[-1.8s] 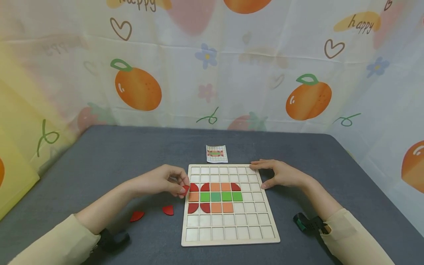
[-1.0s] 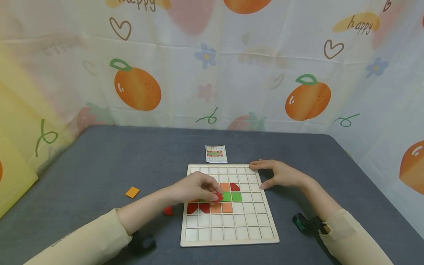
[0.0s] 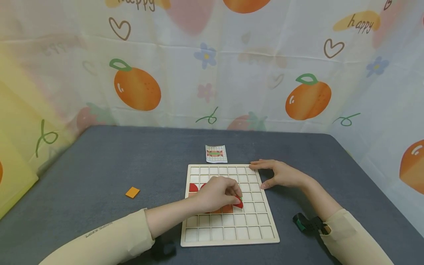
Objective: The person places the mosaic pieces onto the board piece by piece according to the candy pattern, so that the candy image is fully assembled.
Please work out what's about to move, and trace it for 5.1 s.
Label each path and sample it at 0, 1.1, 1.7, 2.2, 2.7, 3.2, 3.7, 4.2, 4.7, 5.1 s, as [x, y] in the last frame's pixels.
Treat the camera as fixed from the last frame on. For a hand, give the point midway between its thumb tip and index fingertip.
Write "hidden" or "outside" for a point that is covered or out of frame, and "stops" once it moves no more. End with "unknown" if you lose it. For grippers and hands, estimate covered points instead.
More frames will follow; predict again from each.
orange square tile: [132, 193] [132, 193] [132, 193] [132, 193] [132, 193] [132, 193] [133, 192] [136, 191] [145, 184] [163, 179]
left hand: [237, 200] [238, 206] [234, 196] [186, 184] [150, 186] [134, 194] [133, 195] [135, 194] [147, 189] [164, 180]

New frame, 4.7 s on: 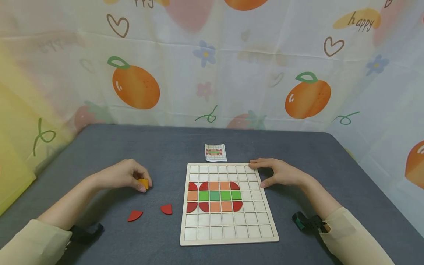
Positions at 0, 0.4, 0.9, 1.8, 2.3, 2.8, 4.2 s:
orange square tile: [144, 183] [162, 179] [194, 184] [246, 188] [247, 194] stops
left hand: [146, 188] [163, 179] [192, 182] [244, 185] [244, 192] [242, 194] [192, 183]

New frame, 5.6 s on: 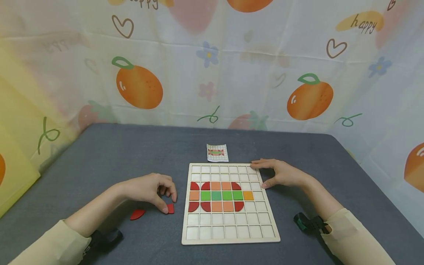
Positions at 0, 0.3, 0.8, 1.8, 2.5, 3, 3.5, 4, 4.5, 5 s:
red quarter-circle tile: [170, 208] [170, 208] [169, 206] [177, 193] [203, 179] [225, 180] [247, 180] [246, 185] stops
left hand: [169, 206] [167, 206] [164, 204] [177, 191] [204, 181] [224, 180] [244, 176] [244, 181] [246, 184] [246, 185]

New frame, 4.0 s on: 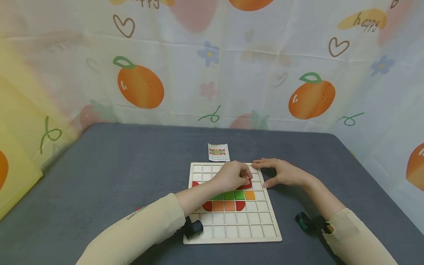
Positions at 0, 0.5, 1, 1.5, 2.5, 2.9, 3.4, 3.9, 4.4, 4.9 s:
red quarter-circle tile: [139, 213] [139, 213] [139, 213] [139, 213] [139, 213] [139, 213] [139, 213] [138, 212] [140, 210] [151, 199]
left hand: [246, 181] [247, 184] [247, 185] [247, 179] [160, 191] [138, 209] [138, 213] [136, 212] [137, 208] [150, 202]

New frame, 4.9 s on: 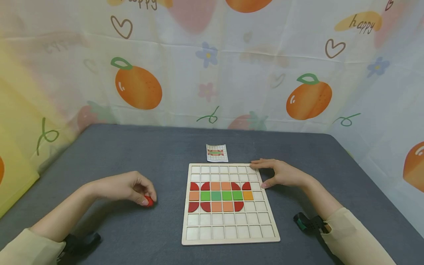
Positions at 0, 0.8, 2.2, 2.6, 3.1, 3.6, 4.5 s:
red quarter-circle tile: [149, 200] [176, 195] [246, 201] [254, 206] [252, 206] [253, 207] hidden
left hand: [149, 203] [175, 194] [242, 199] [249, 202] stops

